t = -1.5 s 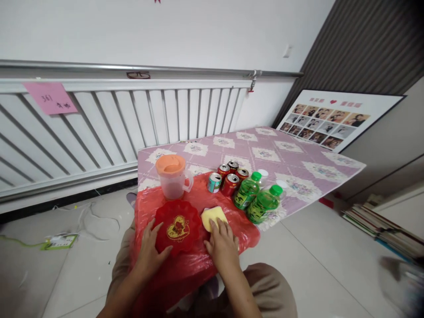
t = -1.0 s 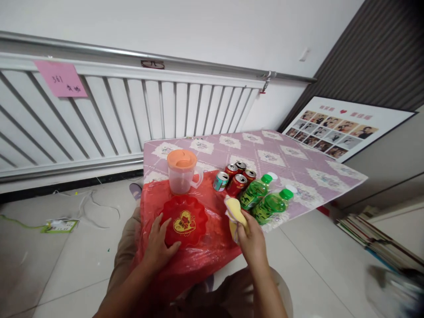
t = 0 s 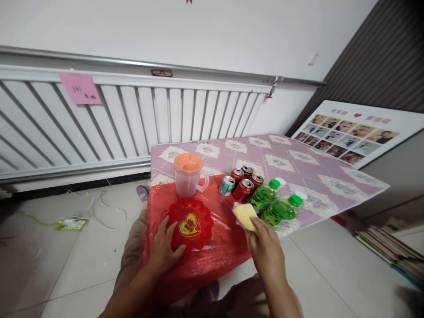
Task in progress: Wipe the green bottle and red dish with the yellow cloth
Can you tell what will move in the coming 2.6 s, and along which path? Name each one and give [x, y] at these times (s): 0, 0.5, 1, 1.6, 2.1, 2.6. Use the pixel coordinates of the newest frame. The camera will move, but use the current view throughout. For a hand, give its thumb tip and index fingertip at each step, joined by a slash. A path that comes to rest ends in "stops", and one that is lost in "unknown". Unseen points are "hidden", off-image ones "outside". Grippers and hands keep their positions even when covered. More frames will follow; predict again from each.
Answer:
yellow cloth: [246, 218] [236, 224] stops
left hand: [179, 244]/[176, 223] [180, 244]/[174, 219] [180, 253]/[173, 219] [157, 210]/[160, 202] [160, 201]/[157, 190] [157, 220]/[153, 205]
right hand: [249, 230]/[248, 218] [204, 242]/[210, 221] [206, 244]/[212, 223] [206, 251]/[214, 227] [207, 251]/[214, 228] [211, 250]/[214, 230]

